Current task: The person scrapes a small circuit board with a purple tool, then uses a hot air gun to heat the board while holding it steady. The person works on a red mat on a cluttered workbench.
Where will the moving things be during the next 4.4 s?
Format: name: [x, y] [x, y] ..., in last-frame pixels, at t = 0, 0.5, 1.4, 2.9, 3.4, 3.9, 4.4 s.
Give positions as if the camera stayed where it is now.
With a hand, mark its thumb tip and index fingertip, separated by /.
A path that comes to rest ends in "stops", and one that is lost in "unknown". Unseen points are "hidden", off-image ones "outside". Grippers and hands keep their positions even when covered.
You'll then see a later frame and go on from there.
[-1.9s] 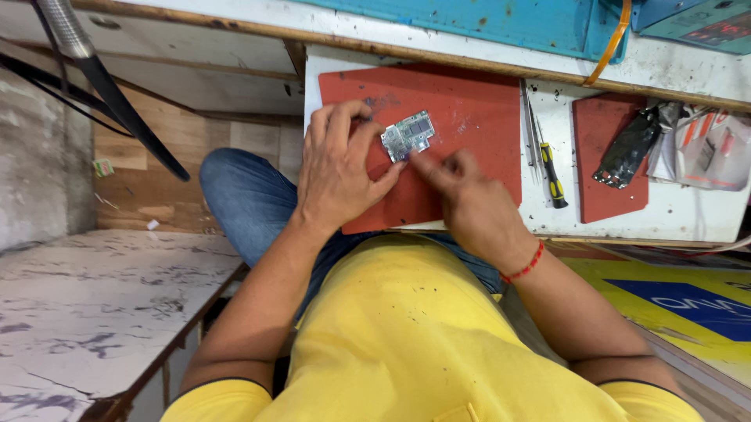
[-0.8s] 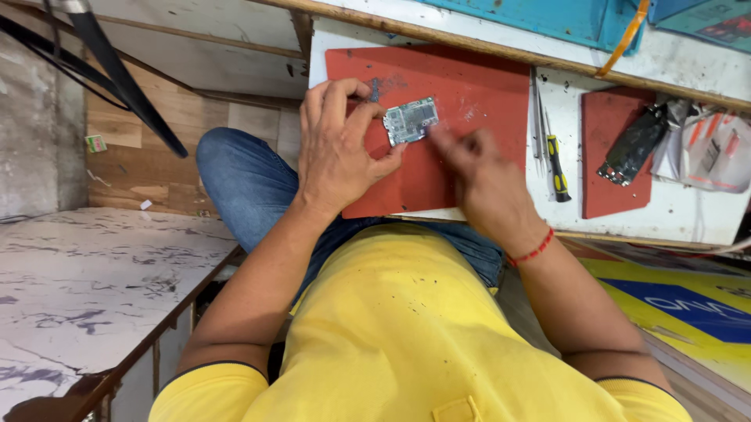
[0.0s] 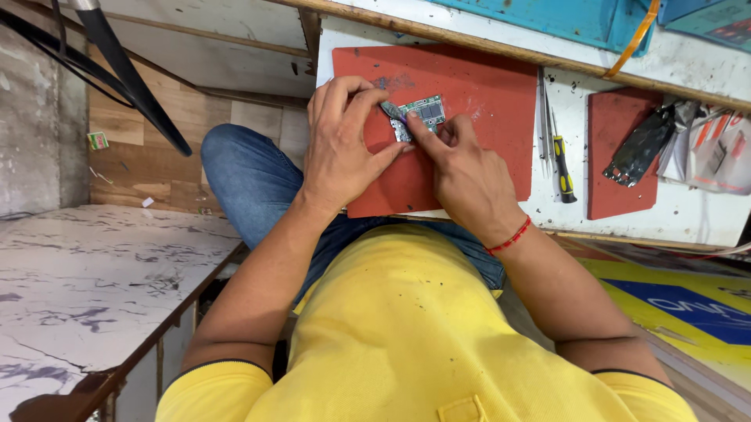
purple toothbrush: [405, 118] [454, 110] [428, 104] [429, 154] [414, 143] [423, 133] [439, 104]
left hand: [403, 148]/[384, 98] [402, 146]/[386, 106] [404, 154]/[381, 123] [402, 151]/[379, 113] [404, 150]/[387, 119] [403, 144]/[387, 113] [403, 144]/[387, 113]
right hand: [452, 162]/[417, 123] [486, 157]/[460, 108] [455, 151]/[435, 112] [470, 185]/[433, 145] [466, 178]/[428, 140] [465, 171]/[432, 133] [477, 153]/[448, 107]

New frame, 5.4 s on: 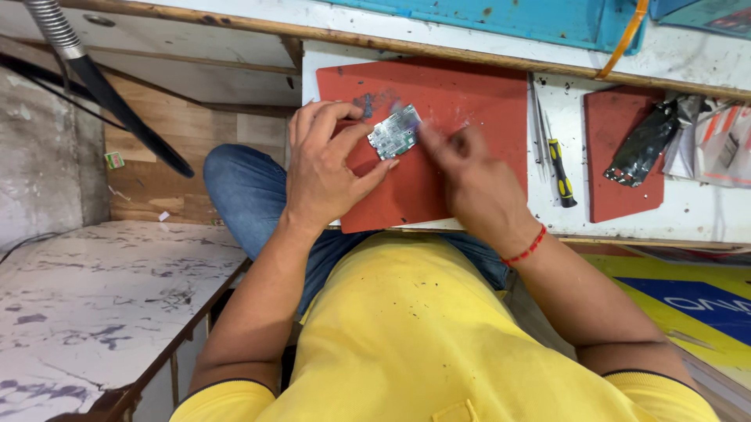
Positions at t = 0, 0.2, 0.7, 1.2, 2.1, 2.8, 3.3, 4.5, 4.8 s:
purple toothbrush: [415, 122] [421, 120] [414, 152] [423, 119] [405, 144] [413, 138] [404, 127] [406, 144] [419, 140]
right hand: [459, 174]/[424, 128] [461, 169]/[432, 125] [458, 185]/[418, 142] [456, 166]/[429, 122] [446, 175]/[411, 141] [451, 169]/[420, 138] [446, 162]/[415, 130] [448, 176]/[411, 142] [459, 174]/[428, 136]

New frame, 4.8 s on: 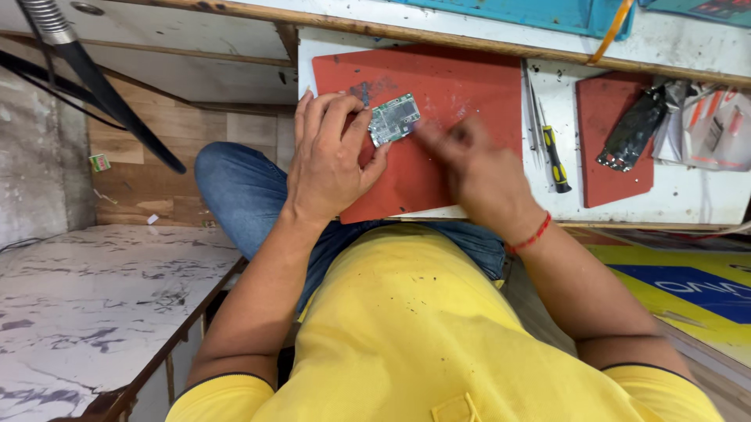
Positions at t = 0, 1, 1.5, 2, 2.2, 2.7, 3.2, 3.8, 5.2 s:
small green circuit board: [393, 120] [392, 125] [395, 133] [394, 130] [396, 126] [392, 135] [386, 141] [394, 122] [379, 137]
purple toothbrush: [413, 127] [406, 151] [405, 137] [412, 139] [401, 145] [403, 144] [412, 129] [388, 144] [405, 119]
left hand: [386, 147]/[371, 110] [383, 144]/[370, 100] [389, 160]/[358, 136] [384, 159]/[364, 131] [383, 154]/[360, 127] [381, 161]/[356, 136] [378, 164]/[356, 142] [379, 155]/[358, 127] [383, 154]/[365, 121]
right hand: [454, 161]/[422, 122] [448, 183]/[415, 147] [445, 173]/[412, 136] [452, 179]/[418, 139] [443, 177]/[404, 140] [442, 183]/[407, 140] [444, 173]/[417, 130] [427, 184]/[396, 147] [443, 160]/[412, 122]

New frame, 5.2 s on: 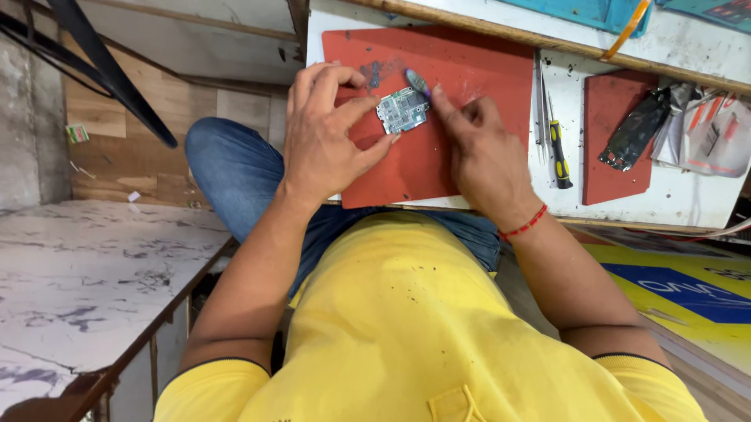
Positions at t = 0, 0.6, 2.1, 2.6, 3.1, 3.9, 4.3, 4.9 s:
small green circuit board: [402, 110] [411, 86] [410, 97] [408, 99] [405, 95] [402, 98] [407, 97] [400, 94]
purple toothbrush: [427, 94] [404, 110] [402, 120] [402, 122] [405, 110] [428, 77] [399, 123] [429, 76]
left hand: [405, 129]/[390, 92] [403, 117]/[391, 71] [394, 130]/[379, 89] [397, 127]/[385, 87] [389, 124]/[377, 87] [389, 128]/[375, 92] [397, 127]/[381, 83] [396, 121]/[381, 82]
right hand: [463, 141]/[435, 97] [446, 152]/[412, 110] [447, 155]/[414, 116] [442, 159]/[409, 119] [450, 151]/[414, 111] [462, 129]/[437, 84] [442, 150]/[406, 110] [458, 123]/[435, 79]

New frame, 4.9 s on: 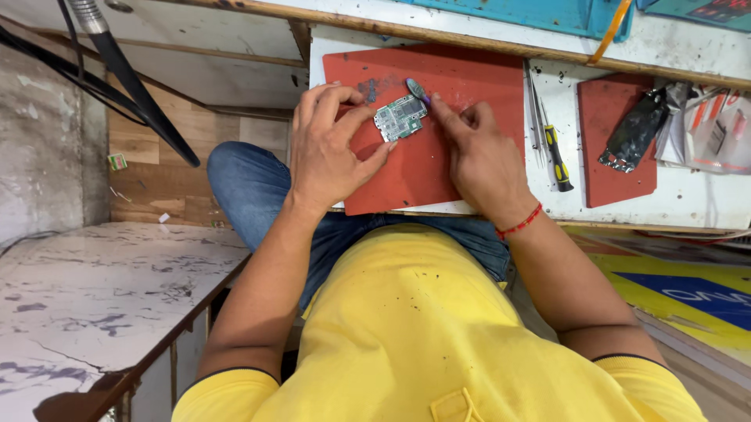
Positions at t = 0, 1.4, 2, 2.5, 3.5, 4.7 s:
purple toothbrush: [427, 101] [426, 110] [399, 124] stops
right hand: [457, 142]/[432, 103] [456, 154]/[427, 118] [456, 152]/[422, 124] [452, 154]/[414, 121] [445, 163]/[407, 125] [448, 154]/[413, 116]

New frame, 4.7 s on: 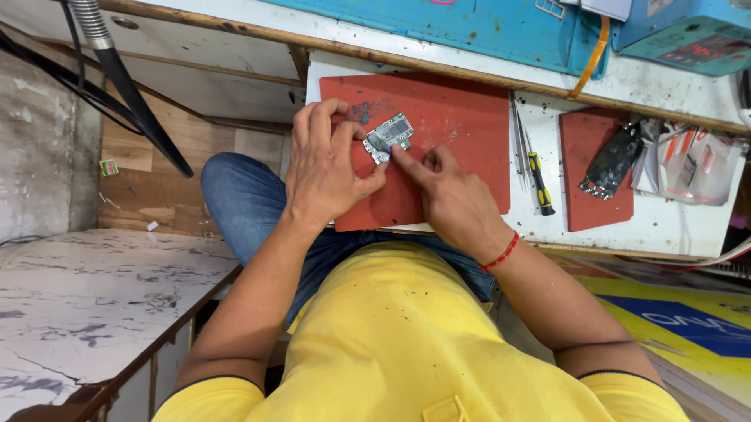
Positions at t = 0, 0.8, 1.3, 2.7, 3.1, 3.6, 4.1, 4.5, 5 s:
small green circuit board: [388, 137] [379, 140] [384, 136] [394, 136] [384, 142] [386, 144] [369, 139] stops
purple toothbrush: [388, 149] [385, 141] [410, 120] [386, 151] [400, 131] [444, 124] [474, 143] stops
black hot air gun with hose: hidden hidden hidden hidden hidden hidden outside [365, 154] [292, 198]
left hand: [379, 168]/[357, 137] [376, 159]/[361, 120] [373, 159]/[360, 126] [378, 159]/[365, 128] [383, 159]/[369, 124] [372, 158]/[354, 120] outside [339, 164]/[327, 121] [327, 185]/[347, 160]
right hand: [433, 177]/[401, 141] [427, 178]/[389, 140] [440, 172]/[409, 135] [435, 176]/[399, 140] [436, 173]/[404, 134] [458, 154]/[449, 114] [467, 174]/[483, 136] [420, 166]/[441, 116] [379, 216]/[392, 152]

